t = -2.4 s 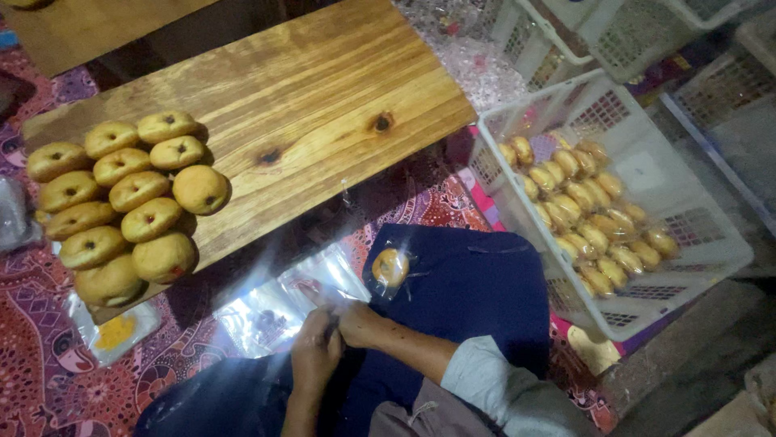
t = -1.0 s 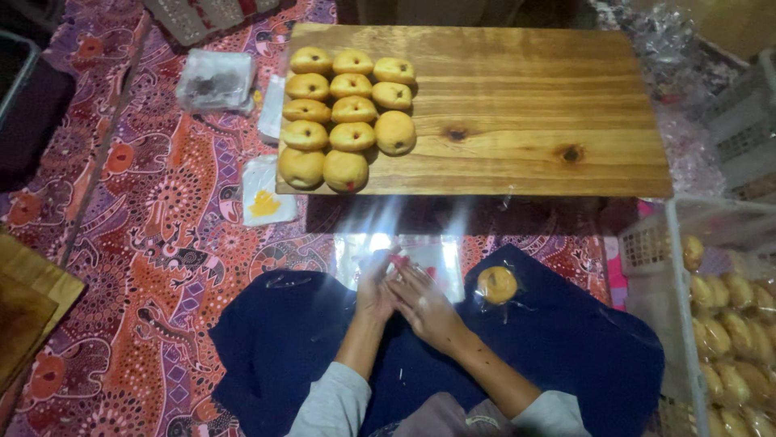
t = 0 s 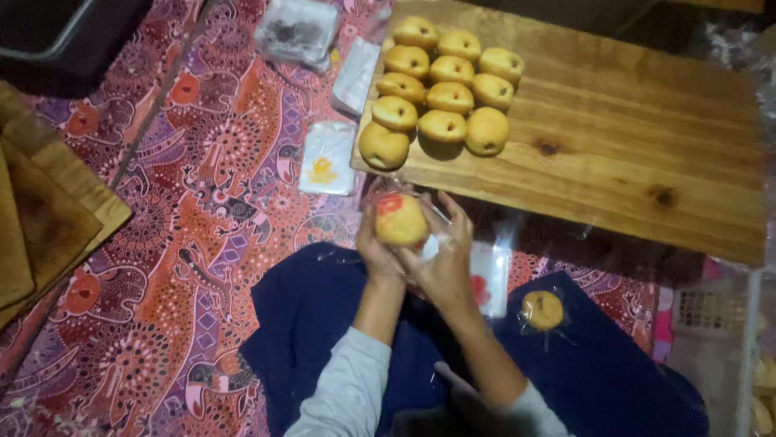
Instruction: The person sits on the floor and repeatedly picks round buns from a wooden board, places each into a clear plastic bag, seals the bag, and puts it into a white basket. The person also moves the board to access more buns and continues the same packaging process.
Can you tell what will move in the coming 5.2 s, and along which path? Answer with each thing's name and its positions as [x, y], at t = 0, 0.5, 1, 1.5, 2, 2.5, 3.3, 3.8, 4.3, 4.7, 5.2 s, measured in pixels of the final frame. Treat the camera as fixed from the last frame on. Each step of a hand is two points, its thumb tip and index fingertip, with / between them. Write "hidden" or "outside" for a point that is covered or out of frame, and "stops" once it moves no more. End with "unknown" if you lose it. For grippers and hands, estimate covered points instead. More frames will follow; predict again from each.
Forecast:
round golden bun: [400, 220] [400, 230] [356, 353] [362, 343] [366, 339] [370, 336] [420, 304] [542, 282] stops
round golden bun: [443, 126] [443, 126] [443, 126] [443, 126] [443, 126] [443, 126] [443, 126] [443, 126] [443, 126] [443, 126] [446, 199]
clear plastic bag with red logo: [398, 212] [399, 230] [357, 338] [362, 339] [367, 336] [371, 332] [417, 304] [542, 283] stops
clear plastic bag with red logo: [485, 282] [485, 282] [485, 282] [485, 282] [485, 282] [485, 282] [485, 282] [468, 288] [467, 272] [418, 251] [360, 232]
left hand: [368, 207]/[382, 186] [428, 295]/[432, 281] [325, 318]/[332, 312] [347, 323]/[350, 318] [353, 319]/[353, 312] [347, 326]/[362, 311] [401, 307]/[398, 311] [452, 288]/[455, 280] [431, 254]/[429, 238] [400, 254]/[380, 217] [320, 222]/[331, 213]
right hand: [399, 252]/[430, 210] [404, 256]/[416, 205] [367, 323]/[390, 330] [361, 315]/[354, 291] [365, 325]/[357, 299] [390, 332]/[380, 307] [430, 294]/[436, 280] [495, 261]/[515, 253] [480, 267]/[481, 253] [406, 286]/[406, 259] [427, 217]/[458, 192]

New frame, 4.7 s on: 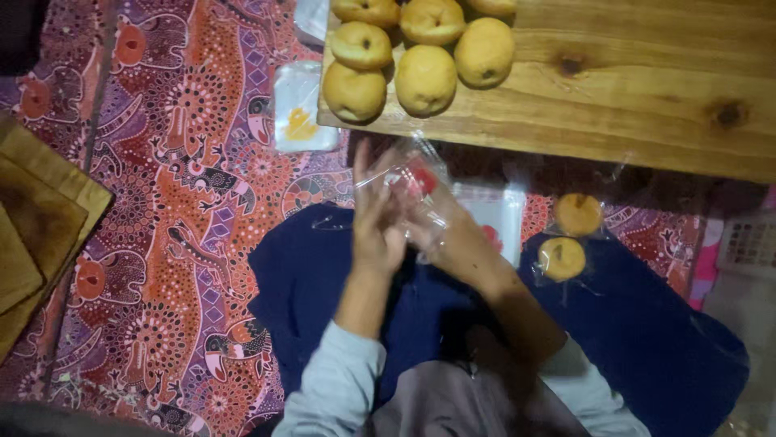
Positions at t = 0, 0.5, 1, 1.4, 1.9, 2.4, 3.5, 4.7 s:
round golden bun: [426, 80] [447, 126] [399, 215] [413, 166] [359, 267] [361, 270] [348, 311] [354, 254]
clear plastic bag with red logo: [410, 194] [355, 173] [394, 199] [417, 167] [363, 264] [368, 261] [352, 303] [355, 254]
left hand: [398, 195]/[375, 153] [313, 163]/[325, 151] [335, 167]/[348, 155] [441, 224]/[388, 194] [347, 264]/[344, 251] [367, 276]/[355, 249] [339, 270]/[342, 257] [316, 278]/[322, 288]
right hand: [410, 231]/[408, 201] [429, 149]/[468, 113] [406, 241]/[424, 187] [411, 192]/[442, 141] [385, 250]/[380, 243] [404, 272]/[413, 212] [355, 285]/[350, 272] [401, 243]/[404, 252]

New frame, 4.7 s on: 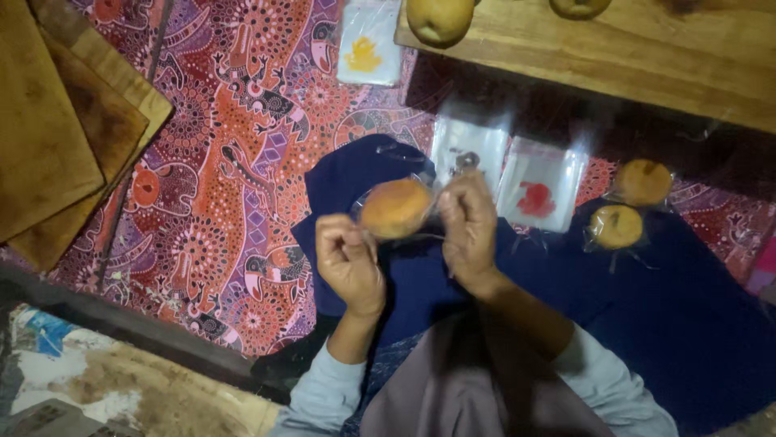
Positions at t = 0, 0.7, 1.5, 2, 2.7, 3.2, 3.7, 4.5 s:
round golden bun: [395, 208] [615, 206] [640, 225] stops
round golden bun: [580, 5] [580, 5] [580, 5] [580, 5] [494, 99] [392, 225] [405, 258] [400, 239]
clear plastic bag with red logo: [395, 208] [611, 208] [638, 226] stops
clear plastic bag with dark logo: [468, 151] [466, 159] [491, 148] [449, 106] [499, 86] [396, 221] [402, 256] [403, 238]
left hand: [352, 231]/[357, 242] [454, 143]/[461, 122] [467, 133]/[463, 113] [419, 95]/[411, 88] [485, 147]/[450, 93] [360, 212]/[370, 204] [387, 225]/[389, 218] [367, 217]/[372, 217]
right hand: [443, 201]/[444, 210] [649, 185]/[639, 185] [508, 161]/[506, 138] [549, 62]/[565, 79] [471, 144]/[524, 87] [409, 226]/[418, 217] [399, 222]/[389, 199] [425, 214]/[407, 205]

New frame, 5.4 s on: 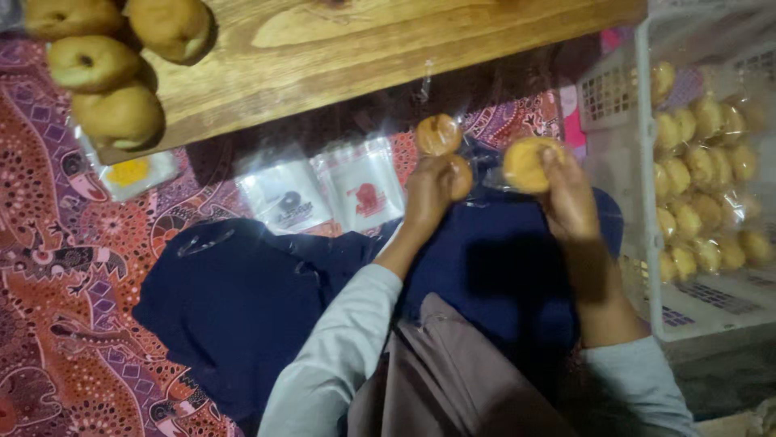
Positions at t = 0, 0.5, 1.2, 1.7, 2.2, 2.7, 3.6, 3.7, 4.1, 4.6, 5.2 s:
wrapped round bun: hidden hidden hidden [475, 158] [475, 158] [455, 168] [669, 124] outside outside outside outside
round golden bun: [438, 134] [438, 134] [438, 134] [438, 134] [438, 134] [432, 127] [691, 84] [747, 80] hidden hidden hidden
round golden bun: [455, 177] [453, 160] [452, 142] [536, 115] [629, 102] [702, 92] [702, 92] [702, 92] hidden hidden hidden
round golden bun: [531, 164] [465, 179] [470, 154] [562, 137] [650, 113] [727, 91] [727, 91] [727, 91] hidden hidden hidden
clear plastic bag with red logo: [438, 134] [438, 134] [438, 134] [438, 134] [438, 134] [432, 127] [691, 84] [747, 80] hidden hidden hidden
clear plastic bag with red logo: [455, 177] [453, 160] [452, 142] [536, 115] [629, 102] [702, 92] [702, 92] [702, 92] hidden hidden hidden
clear plastic bag with dark logo: [525, 166] [460, 181] [466, 156] [553, 142] [643, 116] [727, 91] [727, 91] [727, 91] hidden hidden hidden
left hand: [448, 169]/[448, 157] [437, 163]/[444, 169] [445, 152]/[438, 157] [505, 142]/[496, 156] [376, 151]/[348, 131] [429, 141]/[407, 131] [609, 100]/[608, 94] [680, 76]/[690, 79] [770, 113]/[762, 113] [703, 114]/[711, 114] [655, 87]/[657, 82]
right hand: [549, 153]/[535, 144] [474, 177]/[475, 164] [483, 145]/[480, 137] [607, 118]/[578, 108] [705, 95]/[765, 67] [444, 187]/[463, 159] [609, 140]/[628, 99] [722, 128]/[708, 91] outside outside [663, 90]/[668, 86]

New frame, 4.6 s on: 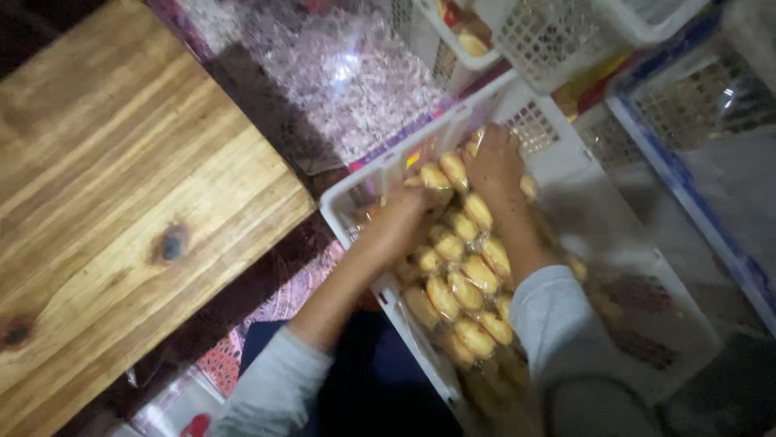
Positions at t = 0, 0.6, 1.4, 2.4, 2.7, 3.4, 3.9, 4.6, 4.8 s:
wrapped round bun: [491, 180] [427, 195] [427, 195] hidden hidden hidden hidden hidden hidden
left hand: [419, 226]/[427, 219] [374, 217]/[376, 208] [311, 348]/[308, 350] outside outside outside outside outside outside
right hand: [461, 148]/[489, 120] [394, 200]/[399, 190] [440, 212]/[439, 205] outside/[179, 425] outside outside outside outside outside

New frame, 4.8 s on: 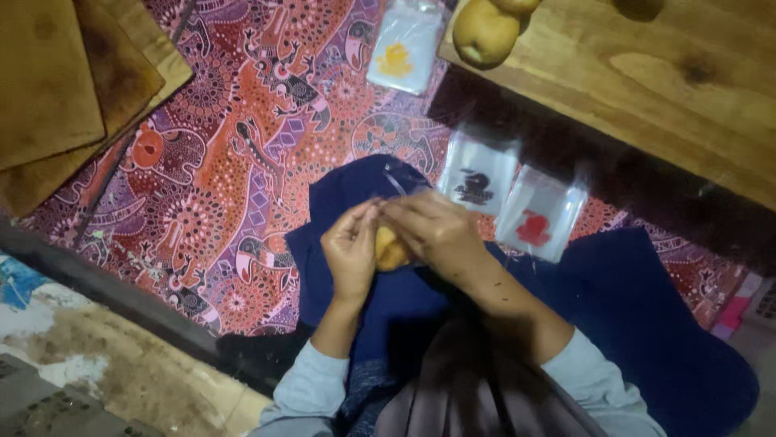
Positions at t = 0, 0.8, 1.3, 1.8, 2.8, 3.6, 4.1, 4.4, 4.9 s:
round golden bun: [389, 248] [408, 240] [478, 214] [622, 243] hidden [620, 269] stops
round golden bun: outside outside outside outside outside outside [473, 164] [429, 235] [443, 203]
clear plastic bag with red logo: [390, 243] [408, 239] [476, 213] [621, 243] hidden [617, 271] stops
clear plastic bag with red logo: [538, 217] [538, 217] [538, 217] [535, 206] [512, 2] outside [478, 167] [432, 226] [443, 205]
left hand: [372, 215]/[377, 206] [365, 209]/[381, 211] [455, 215]/[453, 218] [529, 203]/[531, 198] outside [589, 58]/[531, 3] [459, 183]/[468, 174] [409, 198]/[415, 192] [433, 218]/[435, 205]
right hand: [393, 233]/[393, 215] [437, 207]/[416, 200] [492, 215]/[494, 214] [575, 191]/[605, 181] outside [555, 35]/outside [480, 191]/[482, 166] [441, 221]/[439, 203] [461, 248]/[462, 198]

